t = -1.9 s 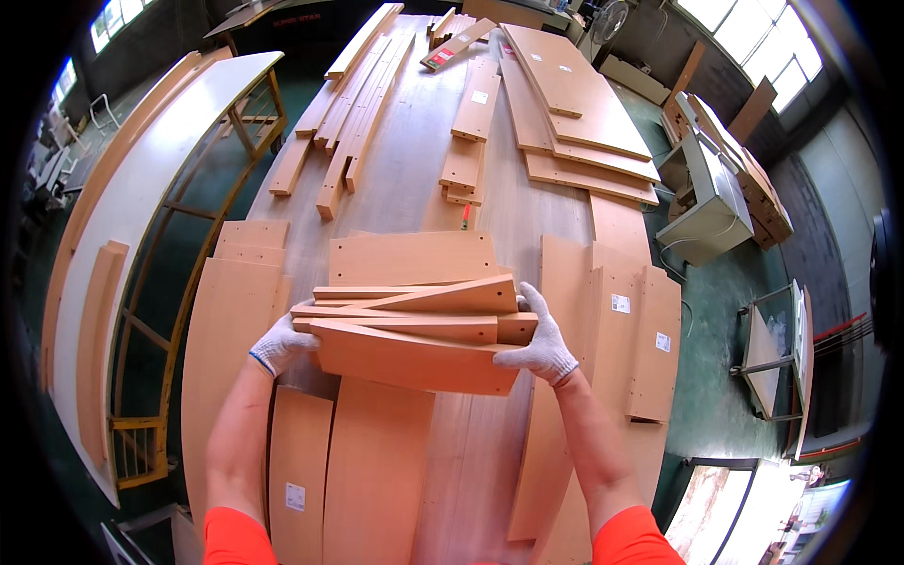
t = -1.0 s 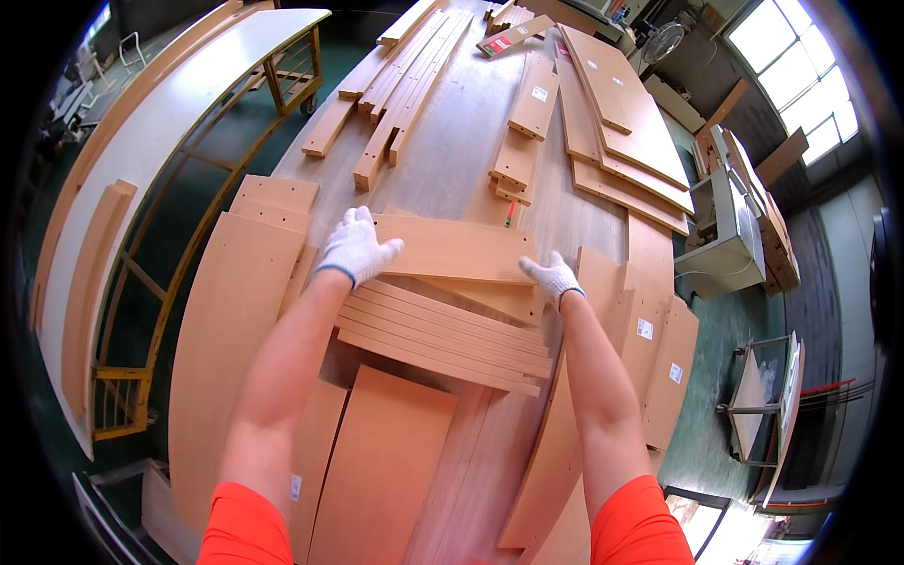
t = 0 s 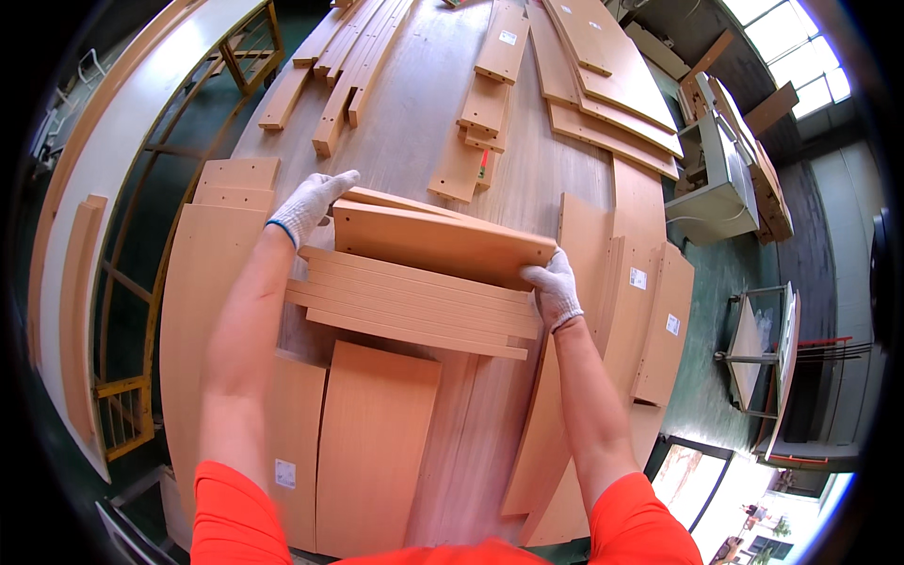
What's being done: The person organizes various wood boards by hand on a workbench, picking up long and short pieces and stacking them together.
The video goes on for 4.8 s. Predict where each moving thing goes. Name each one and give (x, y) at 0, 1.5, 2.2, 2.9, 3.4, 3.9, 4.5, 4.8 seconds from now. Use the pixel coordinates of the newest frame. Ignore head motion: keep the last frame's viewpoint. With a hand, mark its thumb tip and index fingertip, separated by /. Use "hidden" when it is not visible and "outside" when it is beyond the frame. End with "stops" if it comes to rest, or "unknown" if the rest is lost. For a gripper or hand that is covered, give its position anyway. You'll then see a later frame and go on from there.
few short drilled wood boards: (442, 237) (422, 248) stops
wide plain wood panel: (374, 446) (374, 446) (374, 446) (366, 432) (393, 447) (393, 454) stops
left hand: (360, 176)/(349, 197) (250, 282)/(239, 265) (396, 529)/(372, 512) (317, 510)/(323, 503) (364, 524)/(358, 511) (373, 526)/(364, 511) (333, 523)/(289, 512) (322, 508)/(262, 482)
right hand: (523, 267)/(532, 239) (527, 379)/(534, 359) (602, 504)/(609, 500) (411, 524)/(422, 497) (423, 519)/(432, 504) (425, 528)/(429, 514) (425, 535)/(433, 517) (424, 536)/(434, 516)

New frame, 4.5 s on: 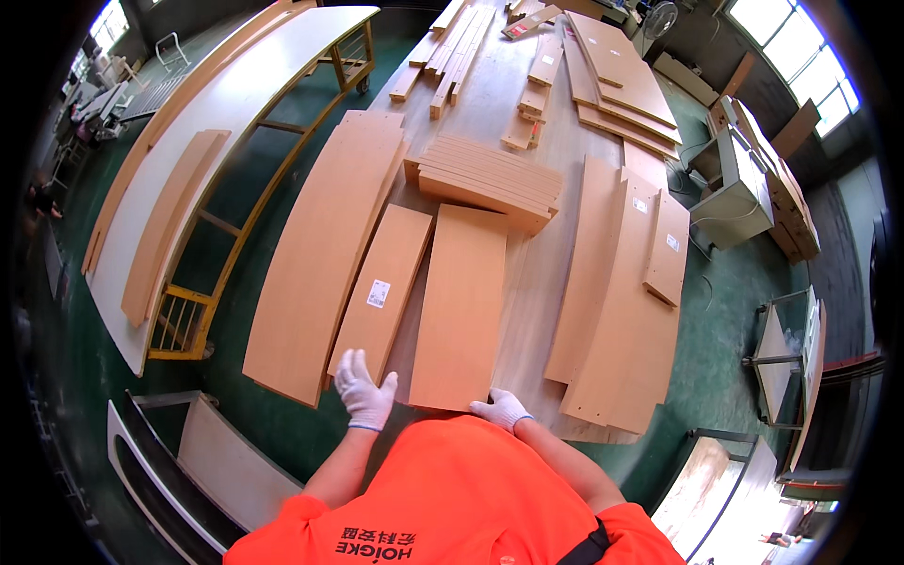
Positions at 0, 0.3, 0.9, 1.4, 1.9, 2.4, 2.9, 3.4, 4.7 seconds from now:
long wide labeled wood panel: (621, 304) (621, 304) (621, 304) (621, 304) (621, 304) (621, 304) (621, 304) (621, 304) (619, 342)
left hand: (392, 376)/(358, 352) (385, 365)/(340, 328) (407, 340)/(374, 307) (405, 194)/(379, 183) (432, 185)/(410, 175) (445, 201)/(416, 189) (445, 218)/(420, 196) (460, 226)/(443, 201) (567, 439)/(553, 430)
right hand: (473, 403)/(480, 398) (472, 404)/(481, 397) (525, 320)/(534, 312) (533, 229)/(533, 209) (543, 235)/(548, 216) (543, 235)/(560, 214) (531, 238)/(554, 219) (615, 379)/(643, 377) (628, 443)/(623, 442)

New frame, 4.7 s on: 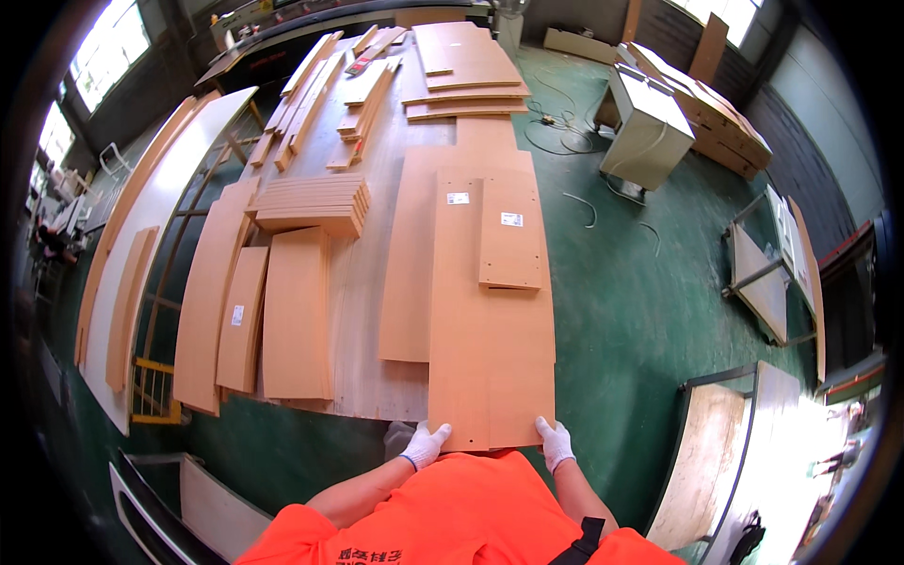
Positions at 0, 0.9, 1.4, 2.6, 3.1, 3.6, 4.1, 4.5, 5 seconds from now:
wide plain wood panel: (297, 314) (297, 314) (321, 322) (316, 344) (310, 316) stops
long wide labeled wood panel: (487, 311) (464, 268) stops
short drilled wood board: (305, 223) (305, 223) (305, 223) (305, 223) (305, 223) (305, 223) (305, 223) (308, 219) (327, 182)
left hand: (449, 425)/(440, 419) (300, 375)/(271, 362) (314, 372)/(310, 372) (304, 382)/(307, 401) (268, 364)/(253, 359) (305, 330)/(289, 321) (270, 247)/(260, 245) (258, 212)/(251, 215) (269, 183)/(259, 169)
right hand: (538, 419)/(540, 421) (360, 380)/(377, 359) (353, 351)/(370, 364) (350, 390)/(365, 392) (382, 389)/(390, 394) (407, 371)/(412, 368) (384, 283)/(396, 276) (361, 230)/(380, 219) (406, 209)/(433, 198)

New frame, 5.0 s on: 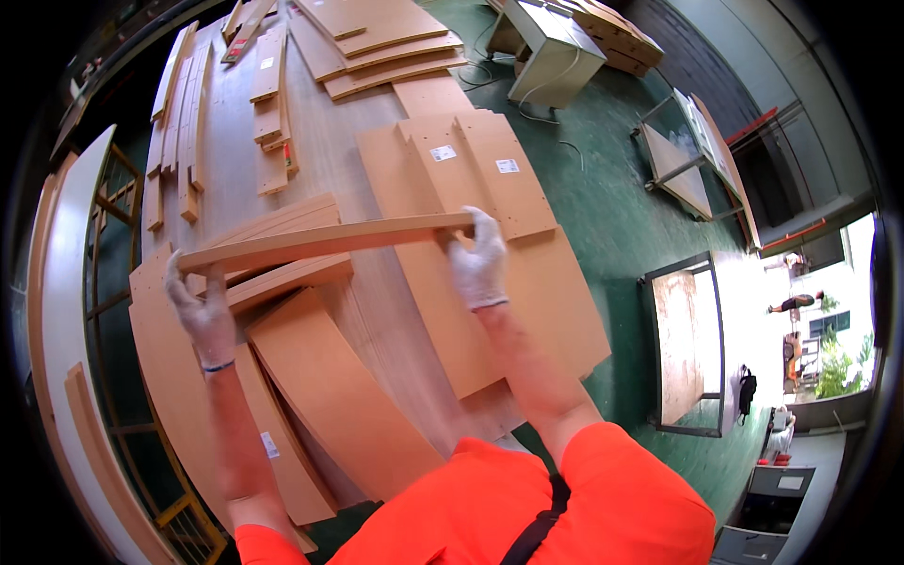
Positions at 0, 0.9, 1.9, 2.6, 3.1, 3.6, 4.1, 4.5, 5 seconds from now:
short drilled wood board: (328, 240) (572, 299) (566, 294) (566, 294) (566, 294) (566, 294) (566, 294) (566, 294) hidden
left hand: (216, 270)/(188, 253) (503, 223)/(497, 206) (541, 311)/(516, 285) (564, 315)/(531, 311) (549, 247)/(523, 242) (520, 135)/(495, 134) (429, 107)/(403, 118) (299, 163)/(273, 199) (304, 189)/(271, 199)
right hand: (440, 235)/(468, 211) (593, 352)/(591, 353) (609, 350)/(604, 351) (635, 262)/(629, 261) (593, 178)/(590, 180) (499, 67)/(495, 68) (394, 57)/(384, 59) (304, 82)/(277, 67) (278, 89)/(253, 82)

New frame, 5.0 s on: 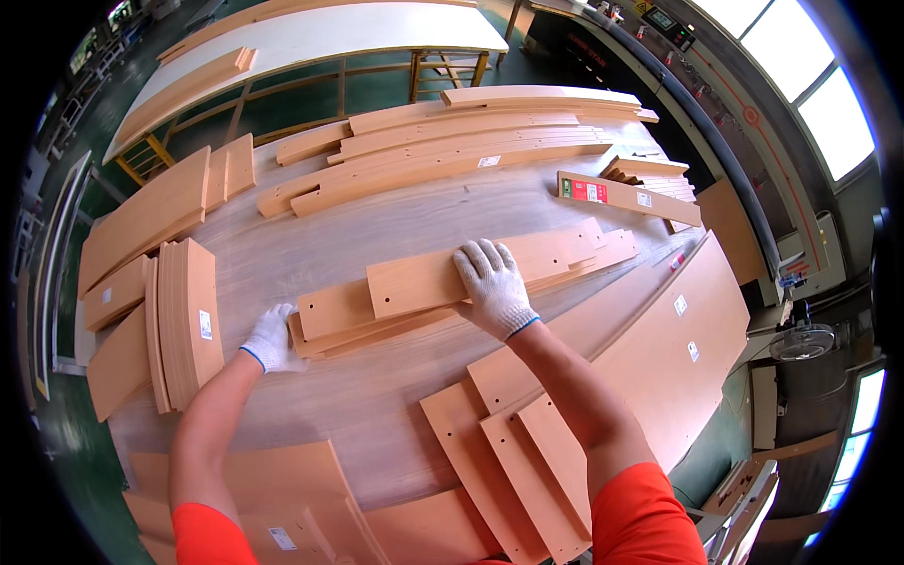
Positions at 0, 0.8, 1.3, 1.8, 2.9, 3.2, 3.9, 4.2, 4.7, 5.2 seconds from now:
bunch of narrow drilled wood slats: (445, 287) (444, 287) (430, 273) (449, 262) (445, 263) (445, 267) (517, 265) stops
left hand: (305, 361)/(299, 315) (275, 372)/(290, 354) (273, 342)/(268, 305) (333, 332)/(318, 261) (269, 287)/(277, 277) (276, 291)/(281, 281) (383, 379)/(357, 354) (577, 500)/(584, 474) (664, 431)/(665, 410) (702, 359)/(696, 346)
right hand: (459, 303)/(459, 254) (403, 269)/(418, 233) (424, 296)/(392, 238) (414, 301)/(384, 231) (375, 263)/(398, 220) (373, 242)/(399, 222) (592, 542)/(602, 534) (637, 542)/(642, 532) (725, 446)/(723, 436) (739, 349)/(734, 345)

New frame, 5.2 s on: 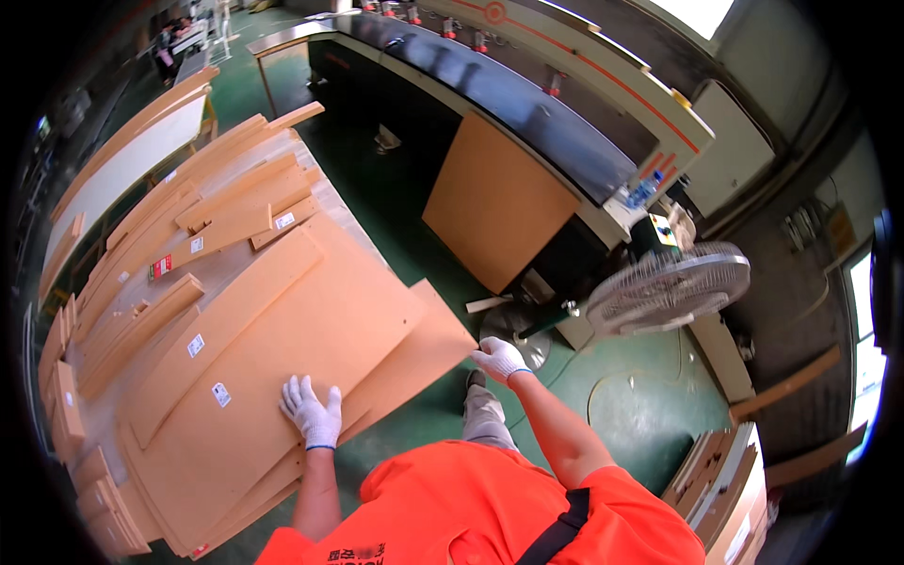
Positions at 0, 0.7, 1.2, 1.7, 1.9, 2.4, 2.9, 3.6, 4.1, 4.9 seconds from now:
bunch of long narrow wood strips: (191, 169) (191, 169) (191, 169) (191, 169) (175, 192) (176, 213) (217, 182) (187, 198) (204, 174) (326, 305)
left hand: (332, 397)/(303, 382) (354, 396)/(311, 392) (326, 395)/(312, 410) (275, 203)/(264, 210) (263, 158)/(257, 169) (244, 161)/(253, 164) (302, 139)/(303, 147) (264, 142)/(268, 148) (286, 110)/(286, 120) (308, 254)/(296, 260)
right hand: (472, 358)/(482, 348) (463, 260)/(470, 257) (407, 191)/(401, 183) (290, 138)/(278, 115) (264, 141)/(254, 125) (259, 151)/(257, 157) (279, 134)/(271, 145) (253, 150)/(245, 153) (273, 116)/(265, 125) (306, 137)/(297, 147)

